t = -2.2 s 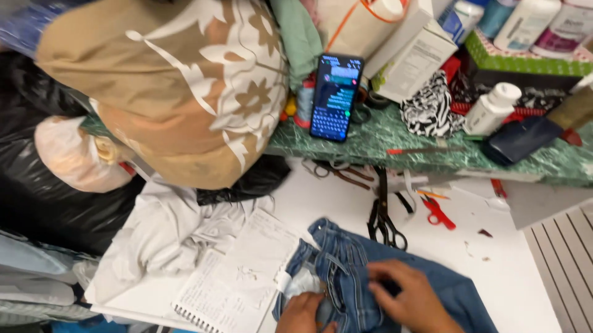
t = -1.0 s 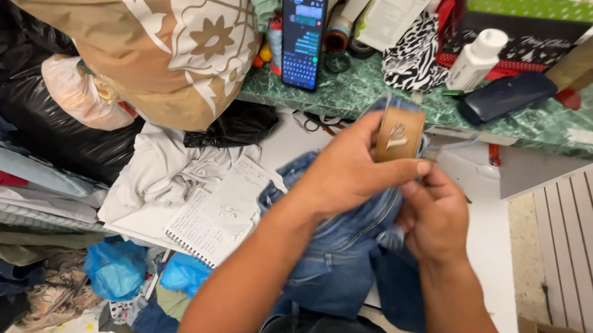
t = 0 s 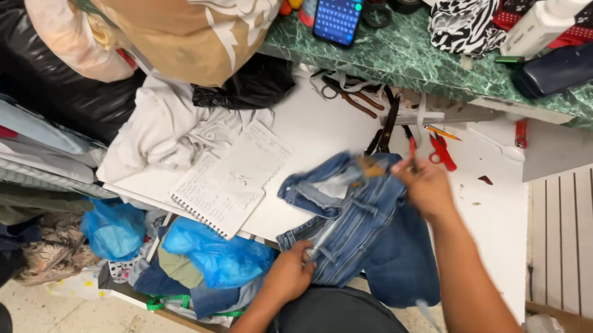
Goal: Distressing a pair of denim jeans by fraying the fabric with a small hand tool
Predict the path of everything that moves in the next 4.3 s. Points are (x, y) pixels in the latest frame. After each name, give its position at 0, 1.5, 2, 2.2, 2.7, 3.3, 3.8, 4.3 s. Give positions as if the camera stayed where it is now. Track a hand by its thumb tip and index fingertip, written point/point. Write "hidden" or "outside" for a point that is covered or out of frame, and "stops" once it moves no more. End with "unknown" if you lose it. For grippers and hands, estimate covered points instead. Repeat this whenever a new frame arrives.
blue denim jeans: (363, 227) (357, 215) (357, 197) (355, 203) (346, 205) (360, 187) (350, 188) (349, 189)
thin metal blade with red end: (413, 159) (369, 180) (376, 192) (344, 189) (400, 198) (404, 235) (403, 250) (402, 247)
left hand: (314, 261)/(312, 240) (344, 186)/(323, 200) (332, 193)/(319, 208) (321, 198)/(318, 213) (315, 202)/(326, 216) (339, 210)/(351, 222) (334, 217)/(339, 239) (335, 224)/(335, 252)
right hand: (396, 167)/(399, 168) (352, 189)/(353, 183) (355, 200)/(356, 179) (331, 201)/(329, 194) (406, 169)/(377, 197) (385, 222)/(363, 216) (351, 230)/(359, 223) (371, 235)/(381, 232)

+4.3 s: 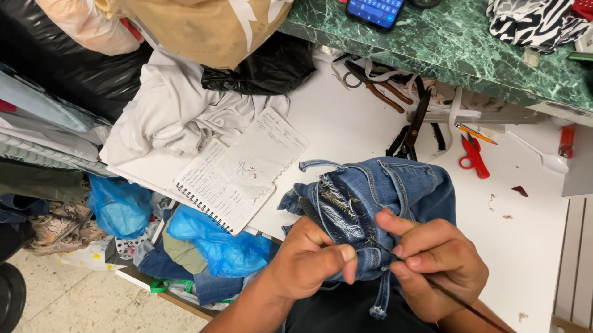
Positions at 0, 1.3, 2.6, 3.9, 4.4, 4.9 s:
blue denim jeans: (375, 208) (384, 219) (368, 202) (377, 207) (383, 202) (368, 196)
thin metal blade with red end: (437, 287) (385, 218) (422, 271) (359, 279) (404, 249) (402, 252)
left hand: (357, 251)/(353, 282) (330, 201)/(331, 223) (328, 234)/(324, 257) (324, 217)/(326, 229) (337, 200)/(339, 227) (339, 208)/(333, 235)
right hand: (398, 265)/(411, 266) (340, 205)/(348, 201) (388, 253)/(397, 253) (327, 290)/(322, 287) (374, 230)/(356, 215) (361, 225)/(369, 227)

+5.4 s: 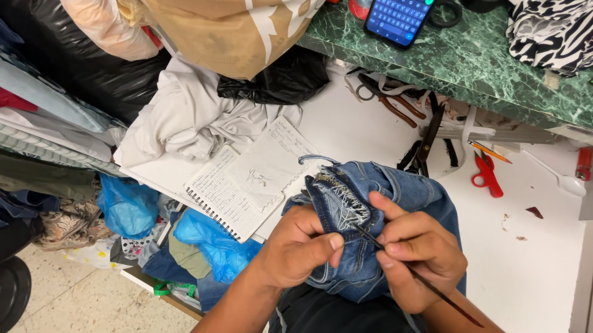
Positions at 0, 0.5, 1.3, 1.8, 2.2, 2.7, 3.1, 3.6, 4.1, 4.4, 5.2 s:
blue denim jeans: (375, 217) (379, 223) (381, 213) (400, 213) (382, 211) (375, 209) (377, 215) (384, 220) (386, 229) (383, 223) (387, 214)
thin metal blade with red end: (417, 276) (398, 236) (399, 220) (433, 266) (426, 283) (433, 285) (424, 296) (426, 297) (415, 245) (402, 244) (416, 286)
left hand: (343, 238)/(335, 265) (332, 223)/(323, 240) (327, 222)/(326, 247) (345, 216)/(352, 242) (364, 231)/(363, 260) (356, 247)/(350, 276) (352, 260)/(348, 287) (345, 269)/(348, 294) (342, 242)/(338, 265) (341, 221)/(342, 249) (354, 226)/(365, 259)
right hand: (386, 253)/(389, 254) (366, 219)/(366, 210) (359, 212)/(374, 208) (394, 237)/(379, 235) (379, 246)/(391, 244) (398, 263)/(412, 265) (393, 267)/(403, 273) (395, 269)/(401, 271) (370, 227)/(379, 213) (347, 218)/(360, 218) (379, 253)/(392, 249)

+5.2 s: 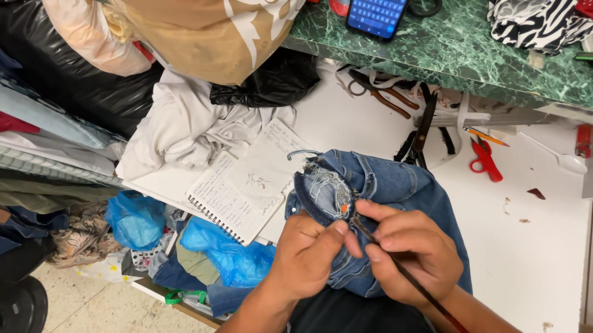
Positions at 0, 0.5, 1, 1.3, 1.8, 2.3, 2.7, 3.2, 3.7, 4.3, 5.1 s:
blue denim jeans: (378, 208) (378, 212) (378, 215) (378, 216) (379, 217) (371, 210) (376, 212) (385, 213) (385, 211) (392, 216) (404, 235)
thin metal blade with red end: (410, 277) (431, 289) (434, 292) (436, 291) (453, 279) (423, 172) (451, 185) (457, 209) (453, 232) (423, 234) (478, 303)
left hand: (347, 223)/(361, 254) (350, 240)/(361, 275) (352, 252)/(362, 287) (345, 256)/(359, 290) (338, 244)/(348, 276) (337, 249)/(324, 204) (347, 228)/(335, 200) (363, 220)/(349, 235) (345, 210)/(331, 223) (364, 237)/(357, 238) (392, 221)/(406, 225)
right hand: (373, 248)/(384, 243) (394, 260)/(401, 258) (399, 263)/(405, 263) (406, 269)/(414, 265) (421, 260)/(413, 254) (388, 151)/(407, 154) (421, 162)/(438, 166) (431, 182)/(446, 189) (422, 209)/(443, 210) (393, 227)/(398, 222) (485, 310)/(487, 303)

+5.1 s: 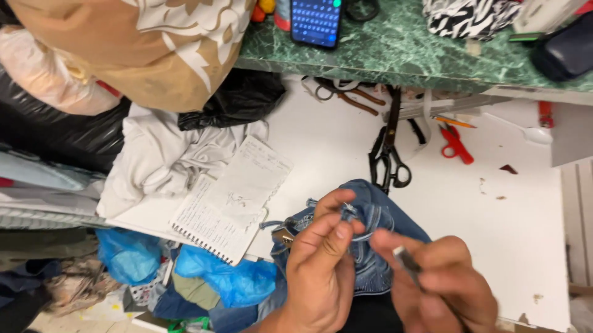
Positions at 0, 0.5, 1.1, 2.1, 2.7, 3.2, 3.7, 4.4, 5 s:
blue denim jeans: (361, 236) (336, 229) (335, 228) (338, 216) (343, 214) (336, 217) (353, 229) (348, 226) (345, 231)
thin metal blade with red end: (428, 294) (452, 286) (451, 280) (443, 287) (375, 228) (381, 219) (386, 235) (364, 226) (420, 277)
left hand: (348, 224)/(363, 226) (406, 243)/(404, 254) (401, 245)/(404, 251) (381, 250)/(397, 262) unknown
right hand: (437, 300)/(434, 293) (440, 274)/(458, 276) (429, 257)/(442, 258) (439, 279)/(449, 282) (349, 243)/(353, 231) (346, 221)/(352, 200) (349, 227)/(363, 222) (334, 218)/(338, 211) (389, 267)/(404, 257)

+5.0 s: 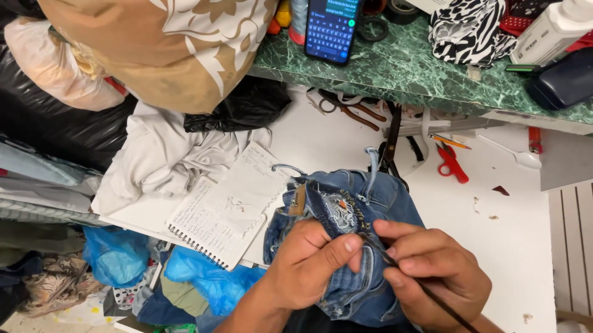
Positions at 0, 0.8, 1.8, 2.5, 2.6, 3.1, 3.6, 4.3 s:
blue denim jeans: (352, 236) (353, 234) (349, 242) (342, 239) (336, 244) (342, 237) (339, 243) (350, 245)
thin metal blade with red end: (422, 284) (429, 288) (442, 278) (373, 235) (408, 275) (417, 301) (419, 300) (355, 230)
left hand: (357, 238)/(357, 268) (361, 248)/(349, 275) (318, 252)/(318, 263) (308, 232)/(315, 254) (311, 228)/(319, 251) (350, 253)/(352, 285) (344, 275)/(342, 303) (310, 241)/(292, 267)
right hand: (392, 273)/(407, 264) (401, 272)/(414, 268) (425, 256)/(415, 242) (339, 226)/(338, 215) (366, 260)/(350, 246) (376, 274)/(388, 269) (396, 288)/(410, 289) (318, 229)/(335, 228)

